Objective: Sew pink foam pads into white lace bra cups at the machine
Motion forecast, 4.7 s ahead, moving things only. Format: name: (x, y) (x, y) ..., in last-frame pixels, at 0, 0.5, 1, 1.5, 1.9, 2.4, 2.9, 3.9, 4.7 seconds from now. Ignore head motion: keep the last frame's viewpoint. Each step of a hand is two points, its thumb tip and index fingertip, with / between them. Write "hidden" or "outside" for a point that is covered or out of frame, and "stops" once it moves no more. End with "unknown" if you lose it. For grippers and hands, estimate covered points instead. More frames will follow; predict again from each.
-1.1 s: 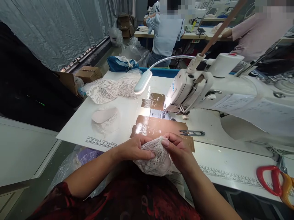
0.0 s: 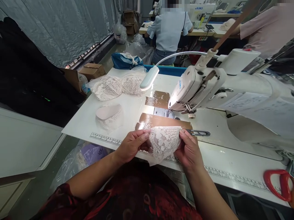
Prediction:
white lace bra cup with pink foam pad: (164, 143) (164, 141) (163, 142) (162, 142) (164, 140) (163, 138) (164, 139) (151, 158) (152, 157)
left hand: (149, 134)/(154, 134) (154, 145)/(157, 128) (158, 146)/(158, 130) (155, 144)/(159, 138) (147, 137)/(153, 142) (146, 138)/(146, 148) (143, 135)/(144, 146) (156, 147)/(152, 150) (158, 145)/(153, 149)
right hand: (178, 130)/(179, 129) (179, 130)/(180, 128) (177, 130)/(176, 129) (178, 131)/(177, 132) (180, 130)/(180, 128) (179, 131)/(178, 130) (178, 131)/(176, 130) (158, 145)/(157, 148) (159, 144)/(157, 146)

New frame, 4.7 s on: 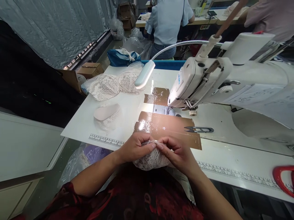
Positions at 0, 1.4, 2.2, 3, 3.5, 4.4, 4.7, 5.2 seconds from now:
white lace bra cup with pink foam pad: (152, 158) (154, 113) (155, 109) (154, 108) (158, 137) (154, 128) (154, 124) (154, 122)
left hand: (157, 145)/(152, 150) (170, 129)/(164, 130) (167, 116)/(168, 115) (158, 113)/(162, 107) (163, 127)/(168, 122) (158, 120)/(167, 114) (159, 123)/(164, 120) (161, 120)/(158, 123)
right hand: (158, 145)/(156, 147) (175, 126)/(169, 128) (175, 123)/(167, 117) (176, 124)/(166, 119) (174, 126)/(166, 122) (175, 125)/(168, 120) (178, 125)/(170, 121) (175, 128)/(167, 126)

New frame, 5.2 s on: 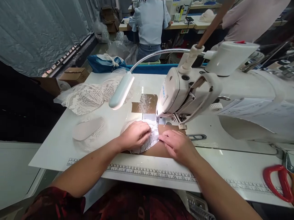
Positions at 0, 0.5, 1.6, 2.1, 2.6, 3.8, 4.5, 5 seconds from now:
white lace bra cup with pink foam pad: (143, 136) (143, 135) (142, 135) (143, 131) (141, 122) (143, 133) (143, 133) (142, 130)
left hand: (150, 134)/(148, 136) (149, 141)/(157, 140) (150, 139)/(157, 133) (147, 136)/(156, 129) (147, 127)/(157, 123) (148, 127)/(145, 127) (153, 133)/(156, 127) (144, 118)/(143, 115)
right hand: (166, 140)/(158, 138) (167, 143)/(161, 145) (167, 143)/(160, 142) (166, 140)/(160, 140) (167, 134)/(158, 131) (168, 132)/(158, 128) (165, 133)/(157, 127) (158, 142)/(154, 141)

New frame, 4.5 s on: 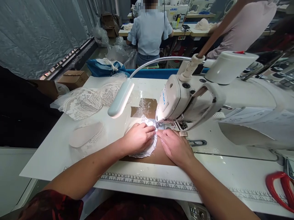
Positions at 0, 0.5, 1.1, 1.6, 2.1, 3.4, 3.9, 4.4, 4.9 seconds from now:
white lace bra cup with pink foam pad: (143, 139) (142, 136) (141, 137) (142, 138) (142, 136) (142, 131) stops
left hand: (153, 139)/(156, 132) (143, 123)/(142, 120) (147, 132)/(147, 126) (149, 131)/(150, 130) (152, 144)/(158, 137) (134, 117)/(131, 119) (149, 131)/(149, 126) (149, 133)/(148, 131) (149, 132)/(147, 132)
right hand: (165, 139)/(156, 132) (158, 149)/(153, 147) (157, 152)/(152, 151) (157, 152)/(152, 150) (167, 139)/(160, 137) (160, 145)/(155, 142) (159, 145)/(154, 141) (158, 141)/(155, 135) (160, 139)/(157, 134)

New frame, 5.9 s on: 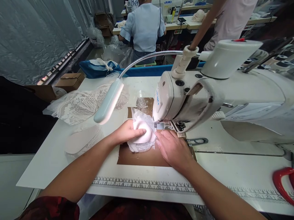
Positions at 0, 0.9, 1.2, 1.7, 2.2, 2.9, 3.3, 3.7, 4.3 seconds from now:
white lace bra cup with pink foam pad: (142, 131) (142, 128) (143, 126) stops
left hand: (148, 131)/(147, 130) (147, 126)/(145, 127) (145, 125)/(144, 124) (137, 130)/(133, 131) (134, 132)/(122, 135) (151, 139)/(155, 133) (153, 139)/(155, 135) (153, 137)/(155, 132) (151, 142)/(149, 140)
right hand: (160, 139)/(156, 134) (161, 138)/(157, 133) (162, 140)/(153, 135) (164, 139)/(156, 132) (167, 139)/(158, 133) (162, 142)/(153, 137) (165, 142)/(155, 137) (165, 138)/(156, 132) (164, 142)/(154, 139)

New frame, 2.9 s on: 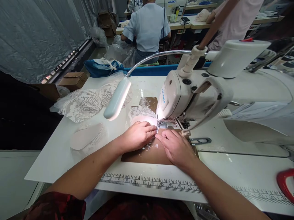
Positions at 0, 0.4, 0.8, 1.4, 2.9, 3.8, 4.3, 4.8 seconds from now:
white lace bra cup with pink foam pad: (143, 125) (144, 124) (144, 125) (145, 124) (144, 123) (142, 116) (132, 114) (128, 115)
white lace bra cup with pink foam pad: (88, 138) (88, 138) (88, 138) (88, 138) (88, 138) (88, 138) (88, 138) (91, 151)
left hand: (154, 138)/(158, 132) (156, 138)/(158, 133) (157, 136)/(158, 130) (154, 140)/(152, 139) (155, 143)/(158, 137) (152, 131)/(154, 123) (142, 126)/(143, 115) (88, 144)/(84, 147)
right hand: (165, 141)/(156, 136) (168, 141)/(158, 135) (168, 137)/(159, 131) (167, 141)/(157, 138) (170, 137)/(160, 130) (165, 137)/(158, 132) stops

